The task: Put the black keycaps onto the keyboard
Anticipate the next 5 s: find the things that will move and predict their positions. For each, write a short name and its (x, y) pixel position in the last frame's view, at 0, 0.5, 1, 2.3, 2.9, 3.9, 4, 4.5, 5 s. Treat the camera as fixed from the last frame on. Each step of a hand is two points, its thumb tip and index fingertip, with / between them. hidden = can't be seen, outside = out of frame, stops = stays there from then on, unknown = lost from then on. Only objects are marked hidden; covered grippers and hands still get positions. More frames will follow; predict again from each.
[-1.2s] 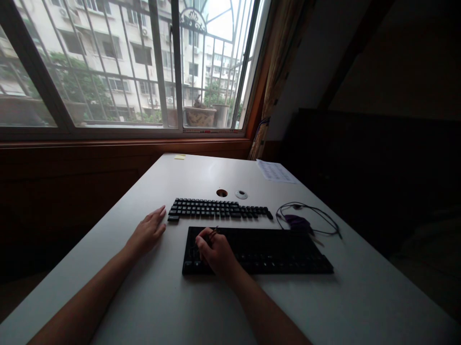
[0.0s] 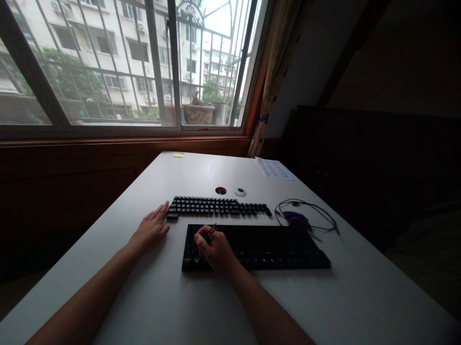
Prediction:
wire keycap puller: (210, 233) (210, 233) (211, 233) (209, 240) (205, 243) (212, 237) (214, 235) (212, 235) (210, 235)
small black keycap: hidden hidden hidden hidden hidden (199, 257) (200, 254) (197, 246) (188, 243)
left hand: (166, 224)/(170, 204) (166, 224)/(170, 204) (165, 223)/(168, 202) (183, 258)/(188, 259) (184, 258)/(186, 261) (186, 256)/(181, 263) (185, 256)/(182, 263) (187, 253)/(191, 245) (186, 249)/(188, 239)
right hand: (196, 235)/(197, 242) (196, 235)/(197, 242) (198, 234)/(198, 241) (203, 236)/(210, 245) (196, 240)/(205, 250) (207, 228)/(211, 242) (209, 227)/(211, 241) (207, 226)/(208, 239) (210, 224)/(204, 234)

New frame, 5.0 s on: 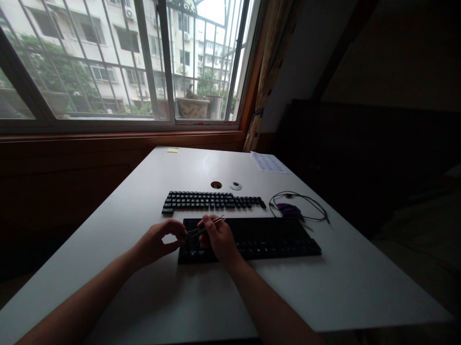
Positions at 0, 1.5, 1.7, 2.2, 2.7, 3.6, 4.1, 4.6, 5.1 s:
wire keycap puller: (205, 227) (210, 225) (210, 225) (209, 226) (208, 227) (209, 227) (201, 225) (189, 220) (187, 219)
small black keycap: (184, 237) (179, 227) (180, 226) (179, 226) (176, 227) (178, 227) (179, 226) (176, 221) (180, 213)
left hand: (182, 242)/(184, 233) (178, 233)/(179, 219) (178, 233)/(179, 218) (177, 232)/(179, 219) (178, 233)/(178, 226) (178, 232)/(178, 227) (177, 231)/(173, 223) (173, 227)/(168, 224) (156, 209)/(155, 211)
right hand: (206, 217)/(200, 226) (212, 214)/(206, 224) (211, 215)/(205, 225) (209, 216)/(204, 226) (207, 218)/(202, 227) (208, 219)/(203, 228) (195, 225)/(189, 223) (180, 225)/(177, 219) (182, 215)/(181, 213)

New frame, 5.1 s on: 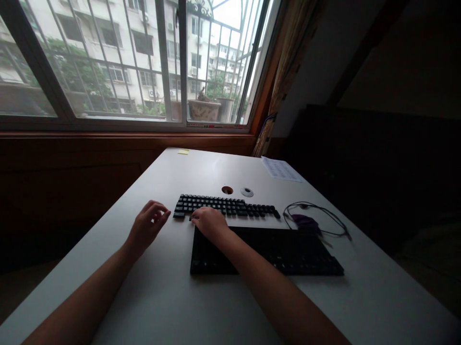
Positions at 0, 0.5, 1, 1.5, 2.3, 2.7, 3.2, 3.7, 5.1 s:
wire keycap puller: (200, 225) (198, 223) (196, 221) (196, 222) (217, 212) (231, 233) (233, 237) (227, 245) (227, 240)
left hand: (170, 213)/(168, 215) (172, 215)/(170, 217) (171, 215)/(170, 216) (172, 215)/(170, 216) (172, 218)/(170, 221) (181, 237)/(182, 240) (187, 250)/(185, 248) (187, 251)/(184, 247) (192, 252)/(192, 255)
right hand: (193, 221)/(192, 218) (191, 220)/(190, 217) (194, 218)/(190, 216) (193, 220)/(187, 215) (214, 205)/(211, 208) (235, 219)/(230, 229) (238, 222)/(234, 236) (226, 234)/(228, 247) (223, 225)/(234, 243)

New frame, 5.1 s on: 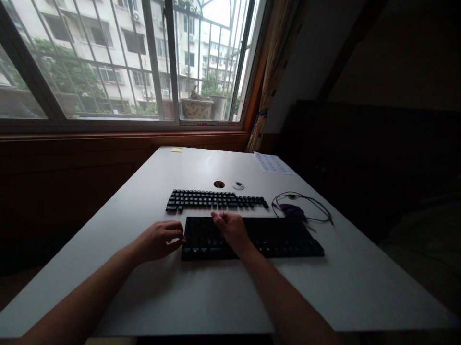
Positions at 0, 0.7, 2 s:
wire keycap puller: (215, 228) (212, 225) (206, 224)
small black keycap: (207, 244) (198, 236) (188, 236)
left hand: (183, 241)/(183, 244) (186, 242)/(193, 231) (188, 241)/(189, 233)
right hand: (212, 214)/(222, 230) (209, 218)/(214, 230) (208, 215)/(211, 225)

